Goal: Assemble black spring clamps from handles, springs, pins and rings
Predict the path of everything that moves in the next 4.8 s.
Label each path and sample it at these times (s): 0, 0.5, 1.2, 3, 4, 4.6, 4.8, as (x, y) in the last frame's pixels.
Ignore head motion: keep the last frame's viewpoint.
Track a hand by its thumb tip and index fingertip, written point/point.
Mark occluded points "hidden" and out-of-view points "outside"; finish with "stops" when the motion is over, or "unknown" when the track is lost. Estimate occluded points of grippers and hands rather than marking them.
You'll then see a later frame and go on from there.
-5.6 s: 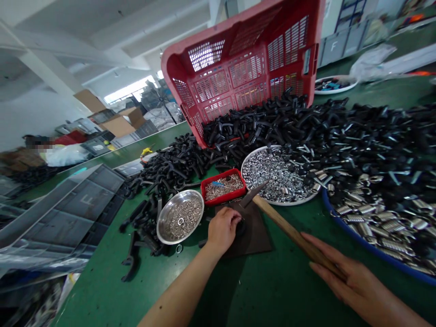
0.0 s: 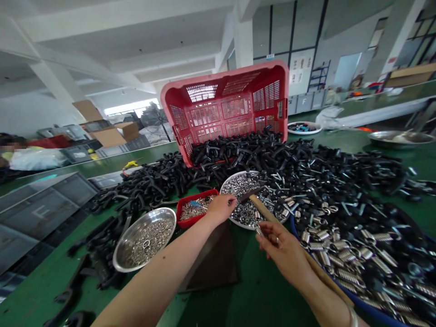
steel coil spring: (260, 231) (251, 246) (245, 245) hidden (212, 229) (215, 228) (209, 224)
black plastic handle with spring slot: hidden hidden hidden hidden (210, 261) (205, 258) (203, 254)
small metal eye nut: (232, 202) (238, 241) (237, 249) hidden (211, 236) hidden hidden
left hand: (238, 204)/(239, 205) (236, 242)/(234, 242) (238, 249)/(238, 253) (199, 186)/(195, 186) (210, 233)/(222, 250) (206, 230)/(214, 251) (204, 228)/(213, 239)
right hand: (258, 236)/(257, 226) (248, 250)/(245, 241) (244, 249)/(242, 234) unknown

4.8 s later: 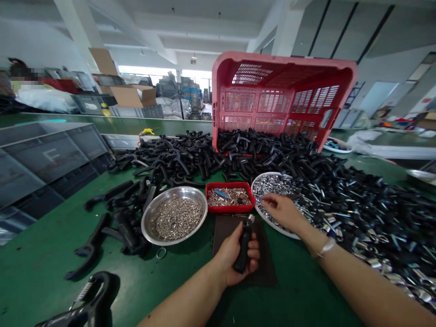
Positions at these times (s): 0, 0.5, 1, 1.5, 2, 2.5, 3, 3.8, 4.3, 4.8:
steel coil spring: (251, 220) (248, 219) (273, 241) (260, 251) (248, 230) (244, 230) (250, 231) (245, 222) (234, 214) (238, 216)
black plastic handle with spring slot: (243, 249) (247, 244) (255, 267) (247, 281) (248, 261) (250, 263) (246, 259) (243, 250) (240, 241) (240, 248)
black adjusting knob with screw: hidden hidden hidden hidden hidden hidden hidden (247, 247) (254, 229) (254, 231)
left hand: (243, 222)/(255, 237) (245, 223)/(256, 231) (260, 240)/(270, 254) (256, 245)/(262, 262) (243, 227)/(254, 242) (250, 231)/(255, 236) (248, 228)/(254, 234) (236, 228)/(249, 243) (244, 225)/(248, 229) (250, 222)/(248, 228)
right hand: (261, 205)/(259, 204) (257, 221)/(254, 221) (242, 219)/(235, 216) (210, 228)/(210, 229) (243, 218)/(239, 219) (258, 237)/(253, 231) (348, 224)/(338, 219) (253, 259)/(244, 240) (255, 237)/(254, 236) (257, 232)/(256, 235)

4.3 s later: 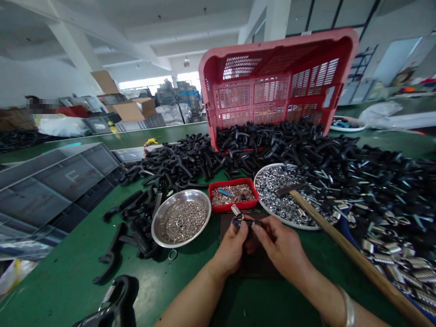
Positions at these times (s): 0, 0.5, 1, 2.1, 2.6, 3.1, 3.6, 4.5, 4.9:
wooden-handled hammer: (330, 233) (330, 233) (330, 233) (317, 215) (326, 223) (326, 224) (333, 229) (321, 246) (334, 248)
steel coil spring: (236, 211) (241, 212) (244, 216) (266, 234) stops
black plastic handle with spring slot: (240, 238) (241, 244) (240, 243) (249, 235) (249, 235) (249, 235) (246, 239) (240, 240) (251, 241)
black adjusting knob with screw: (255, 224) (257, 226) (257, 227) (253, 244) (253, 244) (253, 244) (254, 244) (252, 247) (253, 248)
left hand: (244, 221)/(251, 224) (250, 218)/(251, 224) (252, 218)/(250, 226) (238, 198)/(240, 195) (248, 205)/(249, 205) (256, 223)/(253, 221) (259, 255)/(248, 222) (257, 260)/(246, 225) (278, 230)/(274, 226)
right hand: (255, 232)/(256, 231) (258, 226)/(261, 229) (256, 226)/(261, 231) (311, 215)/(309, 209) (318, 224)/(318, 219) (322, 226)/(320, 221) (332, 235)/(322, 217) (318, 251)/(312, 222) (325, 243)/(319, 222)

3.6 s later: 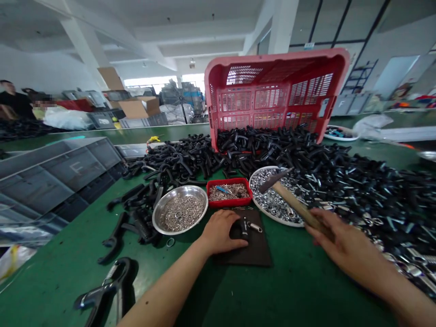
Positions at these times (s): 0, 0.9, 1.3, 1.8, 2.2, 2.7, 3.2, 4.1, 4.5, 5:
wooden-handled hammer: (310, 221) (300, 235) (311, 238) (316, 240) (314, 239) (311, 241) (283, 238) (314, 226) stops
steel coil spring: (255, 227) (253, 227) (254, 227) (255, 227) (255, 227) (255, 227) (253, 227) (253, 214) (264, 217) (268, 218)
black plastic handle with spring slot: (237, 227) (231, 226) (240, 225) (254, 225) (254, 225) (254, 225) (238, 229) (227, 225) (249, 242) (253, 243)
black curved plastic handle: hidden hidden hidden hidden hidden hidden hidden (120, 224) (134, 225) (127, 220)
black adjusting knob with screw: (245, 235) (242, 237) (243, 237) (245, 238) (245, 238) (245, 238) (246, 238) (253, 228) (270, 243) (270, 246)
left hand: (248, 245)/(241, 216) (245, 248)/(238, 219) (267, 225)/(264, 221) (255, 208)/(254, 210) (241, 216)/(244, 219) (245, 219)/(251, 215) (244, 246)/(234, 222) (260, 242)/(239, 213) (154, 223)/(145, 225) (132, 212)/(130, 211)
right hand: (311, 228)/(305, 214) (298, 241)/(296, 217) (305, 235)/(303, 218) (309, 238)/(307, 221) (307, 240)/(305, 222) (304, 243)/(303, 223) (307, 258)/(282, 230) unknown

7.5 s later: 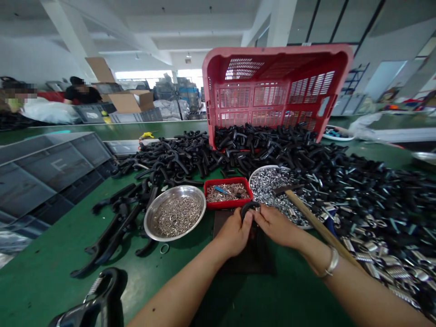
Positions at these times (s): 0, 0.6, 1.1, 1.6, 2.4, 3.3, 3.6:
steel coil spring: (258, 210) (248, 223) stops
black plastic handle with spring slot: (251, 228) (240, 227) (233, 232) stops
black curved plastic handle: (245, 213) (243, 214) (233, 220) stops
left hand: (252, 211)/(250, 212) (255, 249)/(242, 204) (244, 211)/(235, 194) (235, 198)/(232, 196) (232, 196)/(231, 197) (236, 218)/(236, 219) (241, 214)/(240, 220)
right hand: (252, 210)/(254, 217) (243, 190)/(245, 193) (241, 189)/(241, 189) (245, 193)/(245, 196) (255, 216)/(253, 218) (257, 223)/(250, 215) (258, 224)/(249, 215)

